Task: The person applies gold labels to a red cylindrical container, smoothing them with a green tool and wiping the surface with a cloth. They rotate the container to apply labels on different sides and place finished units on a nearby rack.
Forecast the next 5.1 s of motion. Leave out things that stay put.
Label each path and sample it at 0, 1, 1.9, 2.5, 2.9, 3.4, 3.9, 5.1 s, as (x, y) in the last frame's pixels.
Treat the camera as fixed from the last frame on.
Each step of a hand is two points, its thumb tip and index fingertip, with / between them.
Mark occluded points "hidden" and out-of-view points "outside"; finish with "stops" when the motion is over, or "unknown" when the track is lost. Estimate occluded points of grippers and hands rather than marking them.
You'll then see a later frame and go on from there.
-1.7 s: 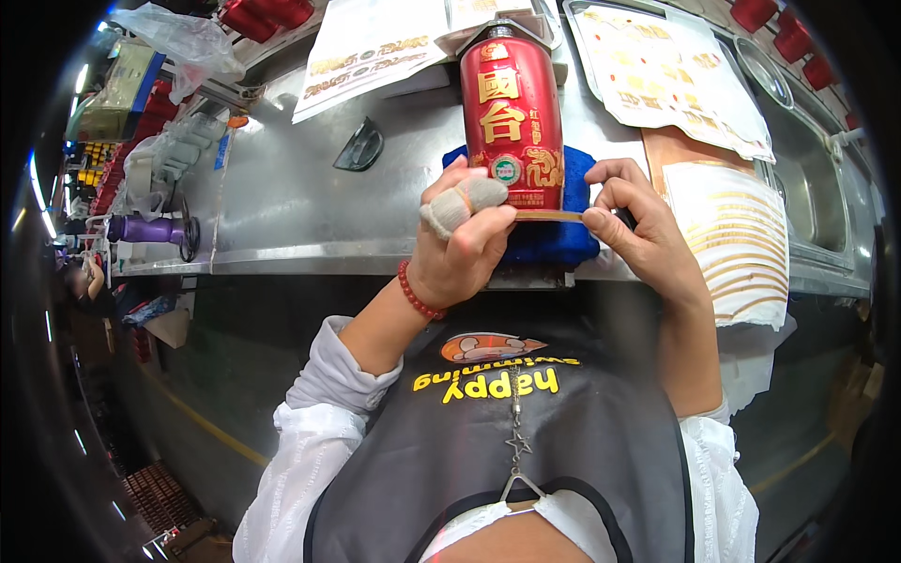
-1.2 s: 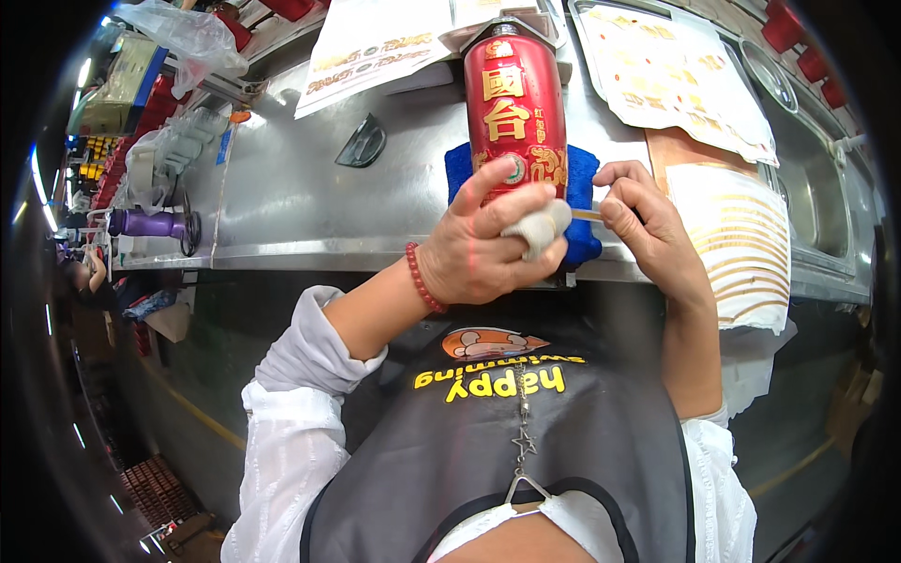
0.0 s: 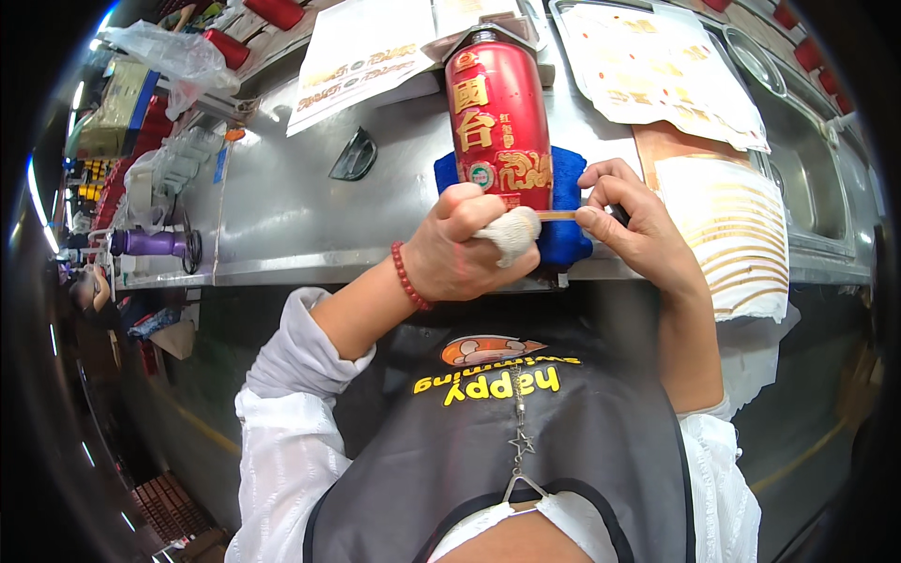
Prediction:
thin gold strip label: (555, 215) (529, 216) (525, 216) (545, 211) (516, 217) stops
left hand: (503, 245)/(524, 252) (487, 246)/(498, 249) (490, 247)/(503, 250) (516, 245)/(541, 244) (510, 217)/(495, 161) (510, 208)/(458, 126) (517, 208)/(461, 118) (512, 214)/(452, 123)
right hand: (578, 219)/(597, 220) (566, 218)/(588, 218) (554, 213)/(575, 214) (558, 211)/(576, 210) (583, 216)/(569, 185) (564, 252)/(542, 211) (562, 253)/(538, 214) (559, 253)/(535, 209)

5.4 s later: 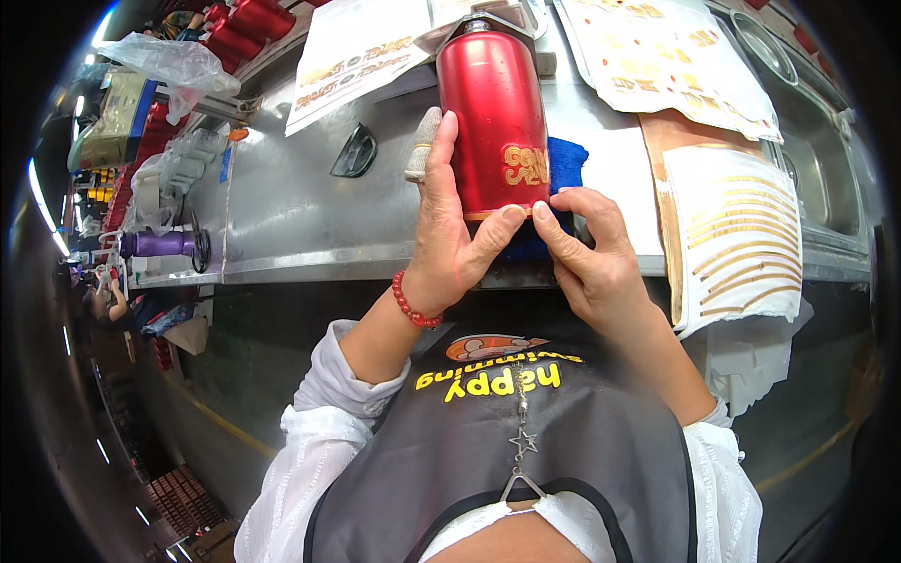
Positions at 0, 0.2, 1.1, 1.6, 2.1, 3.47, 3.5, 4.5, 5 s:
thin gold strip label: (527, 211) (515, 213) (508, 212) (516, 212) (522, 213) (509, 212) (509, 212) (520, 211) (524, 211)
green squeegee: hidden hidden (617, 231) (574, 247) (565, 223) (571, 217) (571, 217) (602, 237) (579, 255)
left hand: (520, 212)/(452, 113) (503, 205)/(445, 115) (530, 238)/(473, 133) (512, 229)/(522, 202) (512, 225)/(505, 216) (492, 208)/(470, 151) (493, 206)/(470, 150) (512, 210)/(456, 125) (513, 212)/(452, 122)
right hand: (565, 250)/(532, 208) (567, 248)/(534, 206) (611, 216)/(606, 190) (573, 231)/(559, 196) (567, 253)/(538, 202) (527, 205)/(543, 203) (527, 205)/(544, 203) (594, 232)/(598, 168) (579, 224)/(586, 209)

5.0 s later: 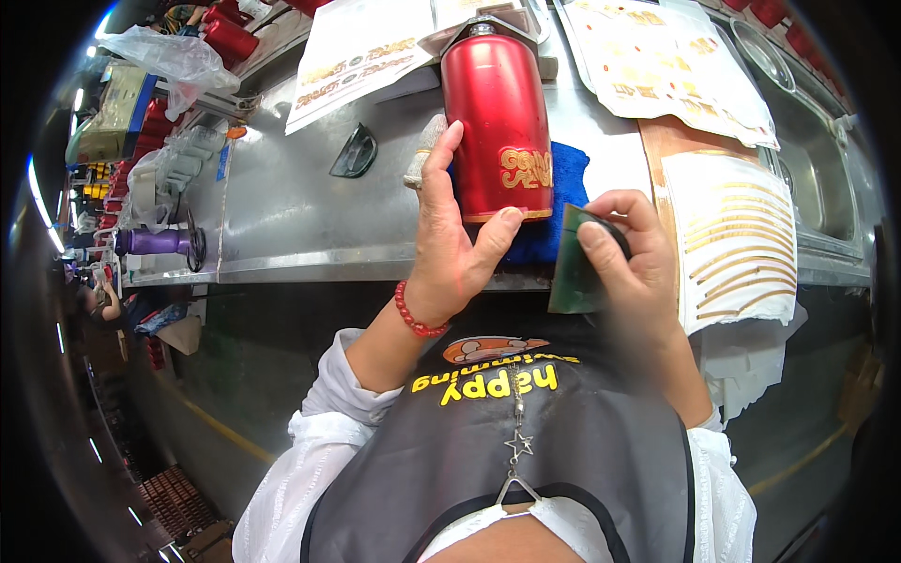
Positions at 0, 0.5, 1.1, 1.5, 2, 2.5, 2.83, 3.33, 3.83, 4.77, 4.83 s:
thin gold strip label: (527, 214) (522, 215) (499, 217) (513, 217) (509, 217) (511, 217) (495, 218) (495, 217) (505, 217) (497, 217) (496, 217)
green squeegee: (580, 259) (562, 259) (560, 259) (559, 258) (555, 256) (553, 256) (556, 255) (555, 257) (557, 256) (548, 219) (547, 220)
left hand: (516, 215)/(457, 124) (509, 213)/(449, 129) (518, 217)/(450, 134) (493, 206)/(449, 141) (487, 215)/(451, 141) (498, 209)/(448, 134) (519, 210)/(447, 122) (518, 210)/(447, 121) (487, 225)/(454, 166) (511, 224)/(473, 143) (509, 224)/(466, 141)
right hand: (581, 228)/(587, 213) (556, 224)/(563, 215) (555, 223)/(562, 212) (556, 222)/(562, 211) (557, 219)/(562, 211) (558, 218)/(561, 212) (555, 220)/(561, 214) (556, 220)/(562, 215) (555, 221)/(564, 214) (540, 195)/(550, 172) (541, 195)/(552, 172)

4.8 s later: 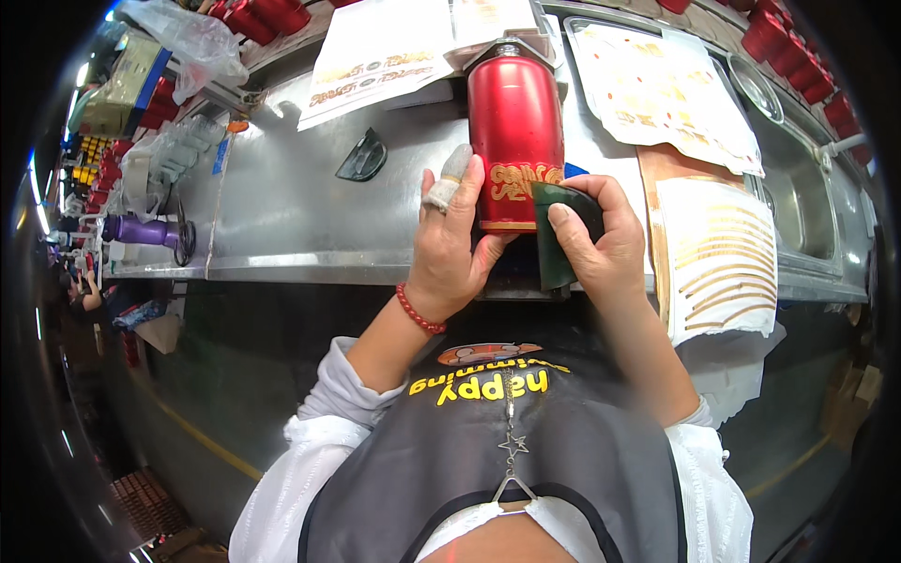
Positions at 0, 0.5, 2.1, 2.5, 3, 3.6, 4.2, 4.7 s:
red bottle with gold labels: (517, 137) (525, 127) (530, 152) (534, 155) (534, 157) (524, 146) stops
thin gold strip label: (510, 227) (536, 224) (528, 252) (526, 251) (525, 251) (525, 238) (525, 235) (535, 236)
gold square character label: hidden hidden hidden hidden hidden (577, 60) (537, 127) (534, 127)
left hand: (519, 235)/(490, 152) (535, 231)/(534, 149) (515, 252)/(476, 172) (526, 259)/(488, 175) (526, 259)/(488, 173) (535, 246)/(476, 148) (544, 244)/(475, 134) (540, 197)/(476, 114)
right hand: (555, 209)/(565, 189) (564, 210)/(576, 195) (561, 16)/(524, 11) (543, 1)/(526, 3) outside (597, 29)/(611, 27) (542, 96)/(556, 86) (539, 86)/(537, 66)

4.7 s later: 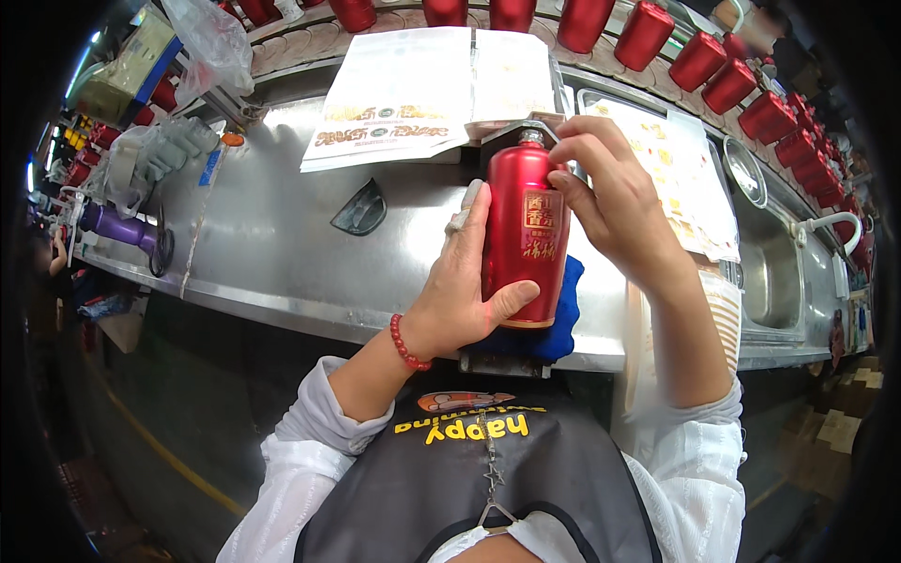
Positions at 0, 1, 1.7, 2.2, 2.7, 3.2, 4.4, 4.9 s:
red bottle with gold labels: (525, 232) (522, 235) (523, 233) (523, 233) (518, 232) (523, 229) (523, 233) (511, 269)
thin gold strip label: (525, 324) (515, 325) (514, 327) (513, 326) (510, 323) (522, 325) (514, 320) (517, 364)
green squeegee: hidden hidden hidden hidden (588, 208) (611, 224) (564, 164) hidden
gold square character label: (542, 224) (534, 217) (533, 217) (532, 218) (526, 214) (532, 214) (532, 214) (523, 273)
left hand: (537, 292)/(482, 191) (525, 215)/(486, 159) (528, 222)/(484, 159) (525, 224)/(483, 160) (525, 220)/(483, 157) (510, 337)/(531, 252) (474, 161)/(501, 159) (511, 172)/(521, 182)
right hand: (554, 182)/(556, 164) (547, 250)/(550, 193) (546, 265)/(547, 204) (548, 264)/(546, 205) (573, 213)/(571, 170) (591, 217)/(600, 204) (549, 167)/(553, 145) (556, 9)/outside

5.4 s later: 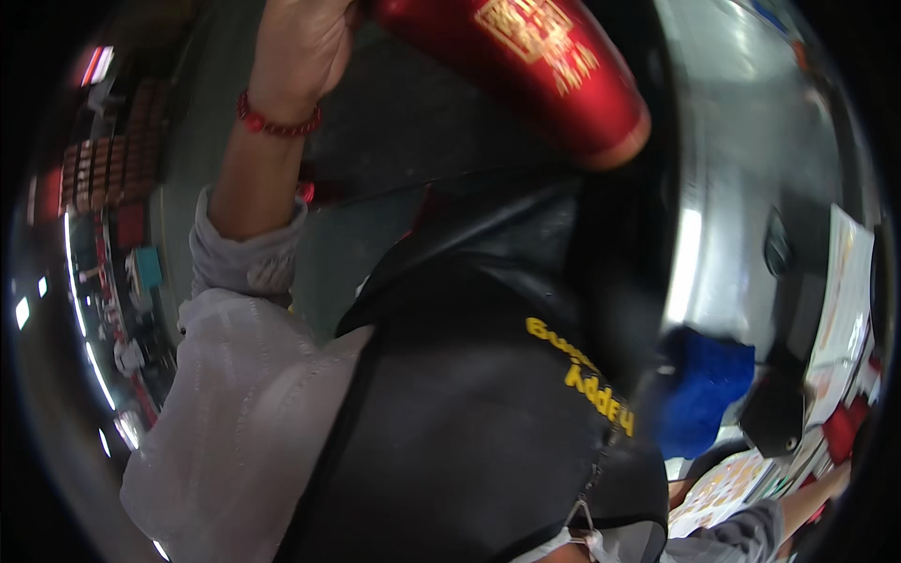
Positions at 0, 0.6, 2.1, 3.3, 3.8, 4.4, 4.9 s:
red bottle with gold labels: (521, 63) (303, 143) hidden hidden hidden hidden hidden
plain red bottle: hidden hidden (693, 421) (735, 432) (731, 411) (732, 399) (734, 409)
small gold label: hidden hidden hidden hidden hidden (658, 526) (672, 538)
left hand: outside (290, 133)/(283, 137) (744, 464)/(760, 414) (661, 428)/(753, 428) (655, 407)/(748, 403) (649, 404)/(751, 382) (655, 411)/(753, 380)
right hand: (861, 368)/(866, 368) (752, 376)/(761, 378) (761, 476)/(752, 439) (809, 432)/(810, 417) (683, 540)/(691, 529) (657, 539)/(657, 534) (683, 545)/(680, 547)

